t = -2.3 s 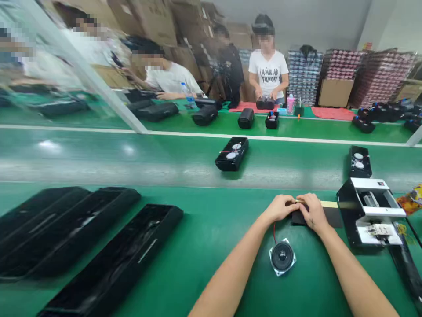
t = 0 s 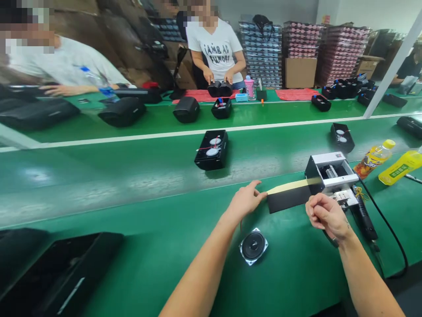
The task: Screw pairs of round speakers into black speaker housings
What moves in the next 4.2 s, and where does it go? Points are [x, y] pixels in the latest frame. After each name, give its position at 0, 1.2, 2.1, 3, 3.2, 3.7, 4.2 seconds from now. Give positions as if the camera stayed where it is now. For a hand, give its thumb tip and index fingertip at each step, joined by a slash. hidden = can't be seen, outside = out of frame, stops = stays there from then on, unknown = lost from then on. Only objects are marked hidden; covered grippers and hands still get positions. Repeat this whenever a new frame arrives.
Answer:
round speaker with red wire: [253, 247] [269, 246] [274, 248] [272, 245] [272, 245] [272, 243] [269, 242]
thin black foam strip: [330, 238] [283, 227] [280, 237] [279, 231] [279, 230] [278, 229] [277, 227]
left hand: [264, 191]/[260, 185] [276, 235]/[279, 240] [280, 243]/[282, 250] [273, 235]/[284, 238] [273, 235]/[283, 237] [276, 232]/[279, 238] [273, 229]/[275, 236]
right hand: [313, 210]/[311, 208] [278, 224]/[285, 230] [277, 235]/[280, 241] [281, 231]/[287, 236] [281, 229]/[288, 236] [280, 228]/[286, 236] [282, 226]/[282, 230]

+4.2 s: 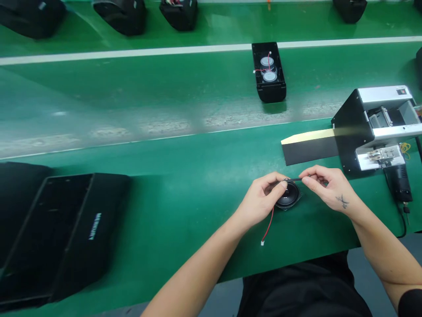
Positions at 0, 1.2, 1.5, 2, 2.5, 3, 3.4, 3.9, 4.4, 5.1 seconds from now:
left hand: [292, 182]/[291, 187] [287, 179]/[278, 184] [288, 179]/[278, 183] [290, 181]/[277, 183] [290, 179]/[276, 184] [293, 186]/[294, 186] [296, 195]/[298, 192] [297, 191]/[304, 191] [293, 185]/[296, 186] [292, 183]/[291, 188]
right hand: [302, 180]/[299, 183] [296, 181]/[303, 187] [293, 183]/[301, 189] [292, 184]/[300, 189] [292, 184]/[300, 189] [295, 189]/[299, 190] [309, 182]/[308, 186] [311, 178]/[317, 185] [309, 182]/[315, 188] [304, 184]/[310, 190]

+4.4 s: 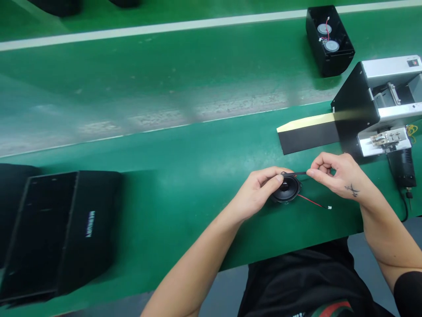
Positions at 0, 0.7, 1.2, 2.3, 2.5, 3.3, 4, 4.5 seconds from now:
round speaker with red wire: [286, 188] [283, 187] [280, 186] [264, 170] [271, 176] [276, 184] stops
thin black foam strip: [298, 173] [294, 175] [291, 176] [272, 150] [275, 152] [286, 168] stops
left hand: [289, 175]/[294, 176] [288, 173]/[288, 178] [289, 174]/[282, 178] [259, 154]/[270, 158] [265, 163]/[275, 165] [278, 176]/[289, 176] [275, 174]/[286, 175] [275, 169]/[280, 172]
right hand: [307, 171]/[314, 177] [301, 174]/[308, 179] [295, 178]/[303, 185] [304, 164]/[309, 156] [296, 147]/[303, 138] [292, 162]/[290, 154] [296, 165]/[297, 172] [294, 168]/[302, 177]

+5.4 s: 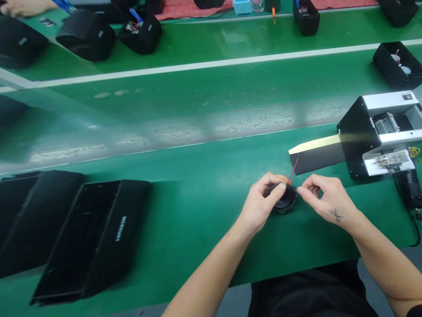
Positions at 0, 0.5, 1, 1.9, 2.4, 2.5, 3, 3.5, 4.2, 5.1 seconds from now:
round speaker with red wire: [283, 197] [286, 198] [291, 203] [292, 203] [292, 202] [291, 203] [291, 201] [286, 200] [284, 204] [283, 194]
thin black foam strip: [293, 188] [295, 185] [298, 189] [297, 191] [298, 190] [297, 190] [297, 190] [296, 193] [295, 201] hidden
left hand: [289, 184]/[281, 190] [287, 182]/[288, 186] [297, 193]/[292, 193] [294, 196]/[298, 194] [294, 193]/[296, 195] [294, 193]/[296, 195] [296, 191]/[292, 195] [294, 194]/[290, 198] [293, 204]/[288, 208] [281, 191]/[279, 199]
right hand: [300, 188]/[307, 198] [302, 185]/[307, 194] [307, 184]/[308, 191] [305, 184]/[310, 191] [304, 186]/[306, 192] [304, 186]/[307, 192] [301, 189]/[306, 195] [303, 193]/[306, 198] [302, 200]/[303, 207] [298, 198]/[301, 195]

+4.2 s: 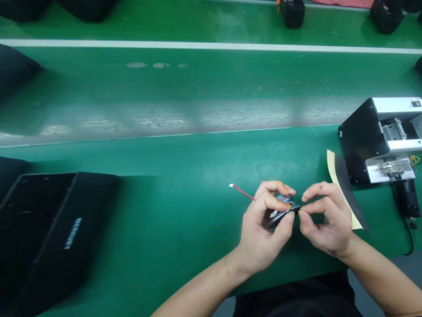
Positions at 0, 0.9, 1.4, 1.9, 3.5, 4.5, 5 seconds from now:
round speaker with red wire: [282, 212] [280, 200] [267, 225] [255, 249] [303, 185] [295, 210] [292, 206]
black foam sheet with yellow backing: [345, 189] [345, 189] [329, 188] [312, 179] [327, 162] stops
long black speaker housing: [49, 242] [49, 242] [49, 242] [49, 242] [203, 187] [277, 208] [267, 203]
left hand: [291, 212]/[286, 217] [278, 196]/[275, 204] unknown
right hand: [302, 208]/[303, 216] [299, 207]/[301, 202] [313, 194]/[313, 174] [304, 174]/[310, 159] [314, 176]/[304, 172] [290, 215]/[296, 198] [288, 211]/[296, 197]

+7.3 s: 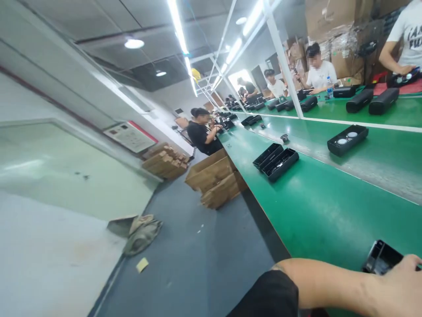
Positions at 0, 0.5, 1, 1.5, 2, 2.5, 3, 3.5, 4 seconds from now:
left hand: outside outside [415, 297]/outside outside outside outside outside outside outside

